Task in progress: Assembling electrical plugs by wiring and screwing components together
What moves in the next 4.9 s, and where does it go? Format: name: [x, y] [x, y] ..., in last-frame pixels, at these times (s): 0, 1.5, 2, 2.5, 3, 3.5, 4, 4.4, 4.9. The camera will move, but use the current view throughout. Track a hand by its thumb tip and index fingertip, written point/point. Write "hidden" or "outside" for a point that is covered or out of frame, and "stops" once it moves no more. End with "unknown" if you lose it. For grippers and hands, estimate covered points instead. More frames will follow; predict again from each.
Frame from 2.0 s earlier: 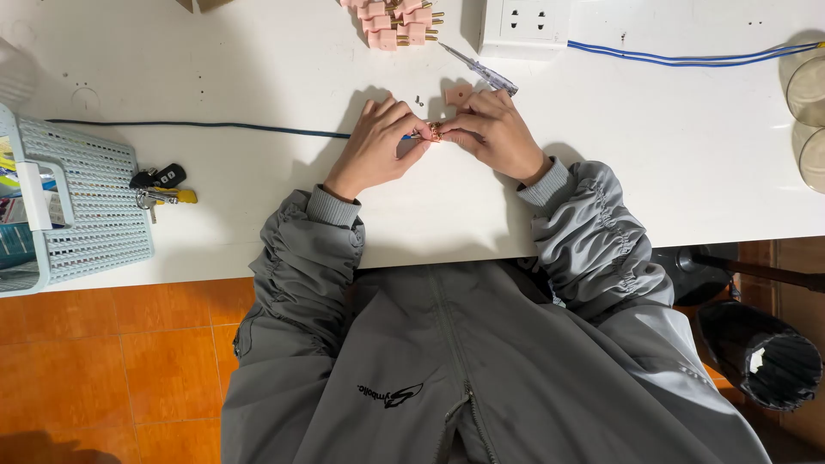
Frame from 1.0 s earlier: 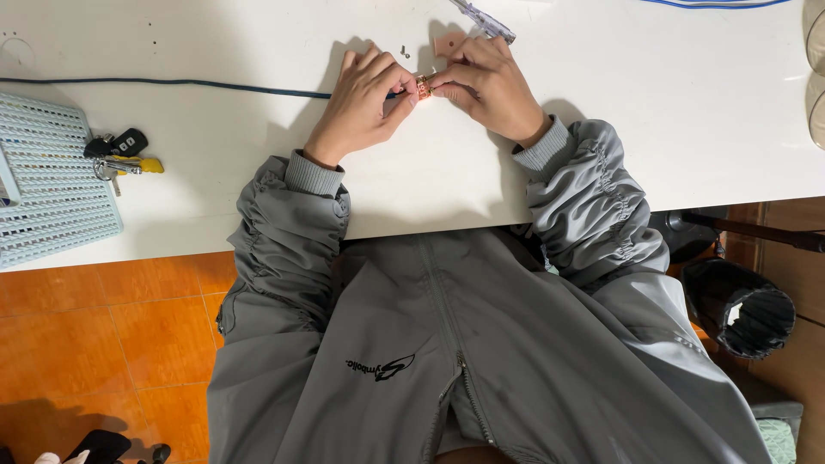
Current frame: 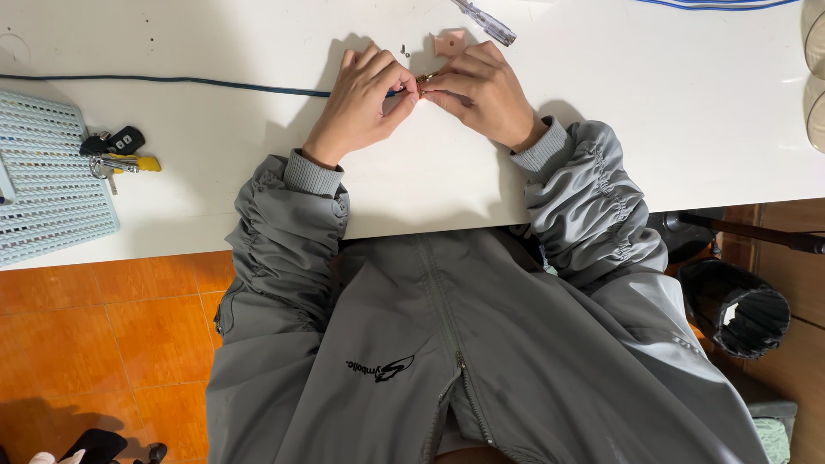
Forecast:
dark blue cable: [206, 81] [177, 79] [183, 78] [186, 80] [188, 79] [184, 77] stops
left hand: [415, 92]/[406, 94] [408, 97]/[418, 76] stops

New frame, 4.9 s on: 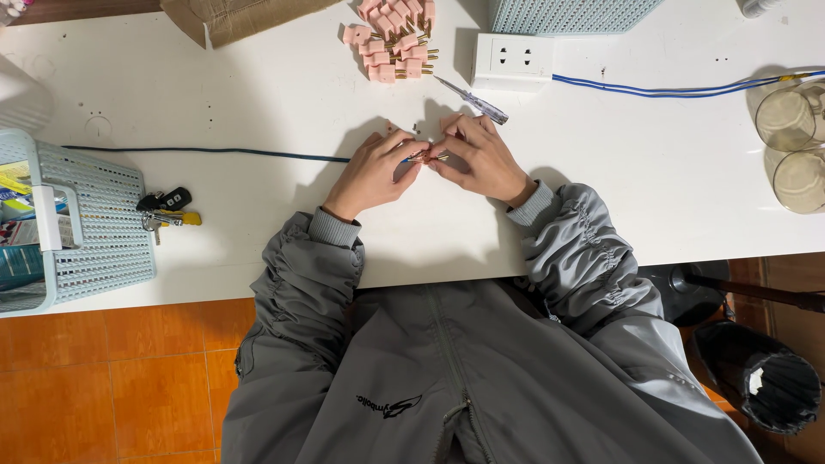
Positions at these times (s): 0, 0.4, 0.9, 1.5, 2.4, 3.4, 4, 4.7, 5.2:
dark blue cable: [232, 151] [233, 150] [233, 149] [230, 150] [230, 150] [239, 150] [250, 149] [246, 149] [228, 146]
clear-handled tester screwdriver: [474, 102] [474, 102] [474, 102] [474, 102] [474, 102] [484, 87] [454, 126] [448, 131] [428, 140]
left hand: [418, 165]/[430, 149] [418, 165]/[430, 148] [418, 166]/[425, 132] [387, 133]/[385, 112] [388, 138]/[388, 126] [434, 162]/[418, 154] [434, 162]/[416, 155] [431, 164]/[414, 154] [425, 166]/[415, 159]
right hand: [430, 163]/[432, 151] [430, 162]/[433, 151] [429, 164]/[432, 154] [428, 165]/[427, 151] [436, 158]/[433, 141] [478, 89]/[487, 78] [461, 128]/[470, 83] [447, 136]/[446, 95] [426, 148]/[418, 122]

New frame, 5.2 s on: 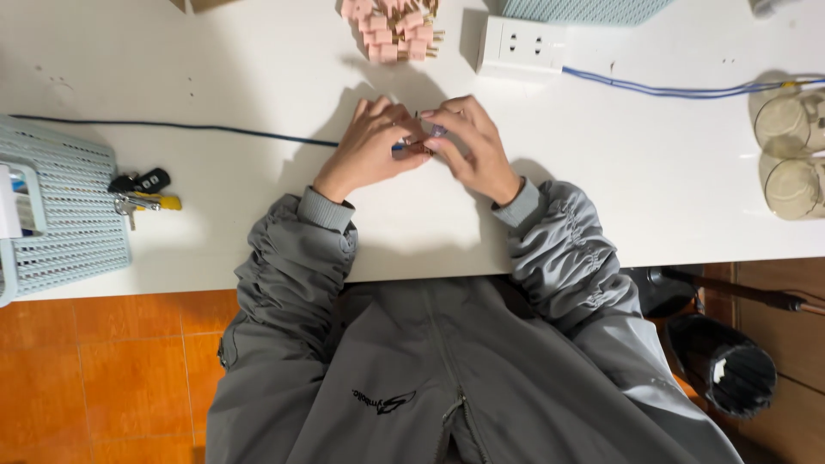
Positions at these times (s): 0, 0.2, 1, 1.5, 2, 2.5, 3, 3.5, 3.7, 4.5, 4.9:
clear-handled tester screwdriver: [432, 130] [433, 129] hidden hidden hidden [432, 142] [436, 141] [436, 147] [436, 139] [441, 131] [491, 99]
left hand: [425, 157]/[414, 149] [427, 157]/[415, 146] [423, 155]/[414, 144] [423, 157]/[412, 147] [426, 158]/[410, 146] [427, 157]/[418, 145] [425, 157]/[414, 146] [430, 157]/[418, 142] [429, 156]/[416, 146] [427, 156]/[416, 139] [402, 113]/[402, 110]
right hand: [430, 139]/[424, 111] [430, 138]/[429, 112] [434, 146]/[419, 118] [431, 148]/[415, 122] [429, 153]/[415, 126] [427, 148]/[423, 125] [441, 146]/[427, 119] [439, 138]/[430, 113] [430, 148]/[426, 120] [445, 135]/[437, 110] [461, 111]/[464, 76]

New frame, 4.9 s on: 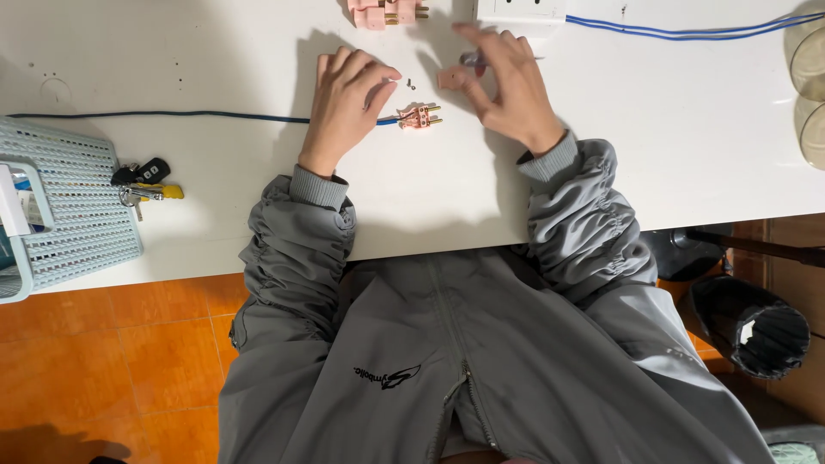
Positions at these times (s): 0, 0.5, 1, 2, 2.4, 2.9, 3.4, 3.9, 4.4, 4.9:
pink plug body with brass pins: [415, 117] [415, 117] [413, 121] [411, 112] [412, 109] [412, 109] [412, 107] [418, 92] [376, 47] [368, 39]
clear-handled tester screwdriver: [487, 59] [473, 88] [449, 104] [447, 104] [448, 100] [449, 96] [449, 95] [449, 87] [466, 75] [435, 80]
pink plug cover: [450, 79] [432, 103] [413, 119] [412, 109] [412, 105] [413, 106] [412, 105] [419, 88] [377, 45] [369, 37]
left hand: [394, 83]/[394, 79] [408, 96]/[403, 94] [408, 98]/[399, 94] [425, 121]/[413, 99] [422, 117]/[415, 97] [417, 106]/[419, 87] [408, 101]/[418, 86] [414, 92]/[414, 94] [371, 58]/[367, 32] [371, 54]/[359, 36]
right hand: [455, 75]/[456, 35] [435, 125]/[438, 97] [417, 132]/[419, 110] [420, 131]/[423, 101] [420, 123]/[424, 96] [420, 122]/[424, 90] [416, 121]/[424, 90] [416, 107]/[428, 82] [436, 79]/[438, 55] [416, 84]/[409, 80]

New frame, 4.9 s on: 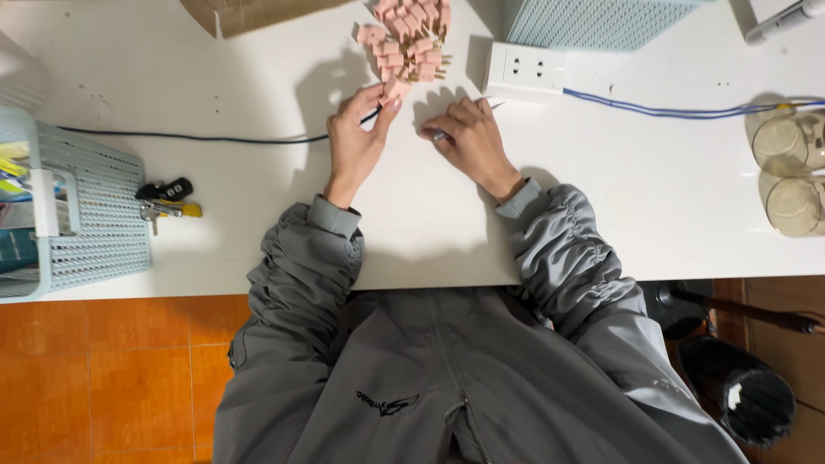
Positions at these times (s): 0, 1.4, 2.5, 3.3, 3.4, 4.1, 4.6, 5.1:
pink plug body with brass pins: [396, 92] [435, 123] [439, 124] [411, 96] [410, 95] [410, 96] [409, 97] [417, 101]
clear-handled tester screwdriver: [449, 130] [468, 141] [476, 124] [481, 101] [473, 106] [458, 122] stops
pink plug cover: [396, 90] [434, 121] [439, 124] [411, 96] [410, 95] [410, 96] [409, 97] [417, 101]
left hand: [397, 104]/[388, 88] [435, 134]/[441, 121] [437, 136]/[440, 126] [406, 107]/[408, 100] [403, 104]/[405, 98] [406, 106]/[407, 99] [413, 114]/[401, 101] [413, 114]/[406, 105]
right hand: [431, 132]/[425, 128] [442, 137]/[441, 129] [438, 133]/[456, 115] [477, 110]/[489, 95] [472, 111]/[474, 96] [457, 126]/[459, 117] [458, 118]/[456, 114] [453, 122]/[465, 113]

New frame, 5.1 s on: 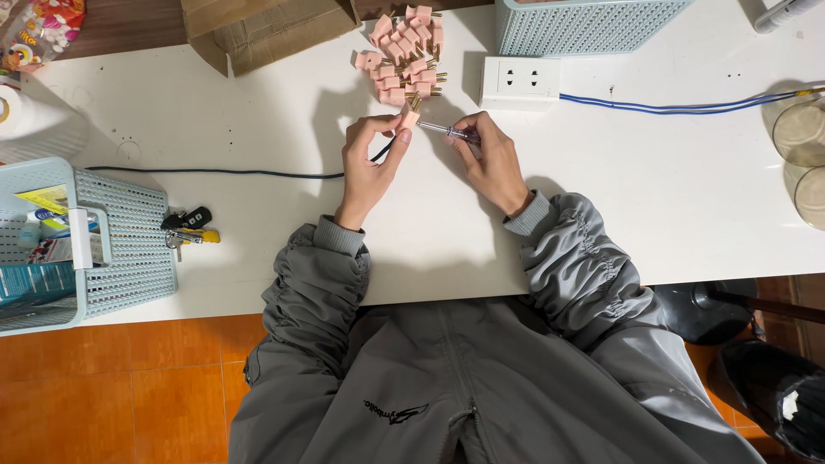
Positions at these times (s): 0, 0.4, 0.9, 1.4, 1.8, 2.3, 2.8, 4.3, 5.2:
right hand: [447, 136]/[459, 126] [440, 140]/[450, 121] [454, 134]/[444, 126] [452, 137]/[447, 135] [445, 143]/[452, 133] [448, 145]/[457, 134] [447, 142]/[448, 128] [445, 146]/[447, 138] [443, 135]/[433, 146]

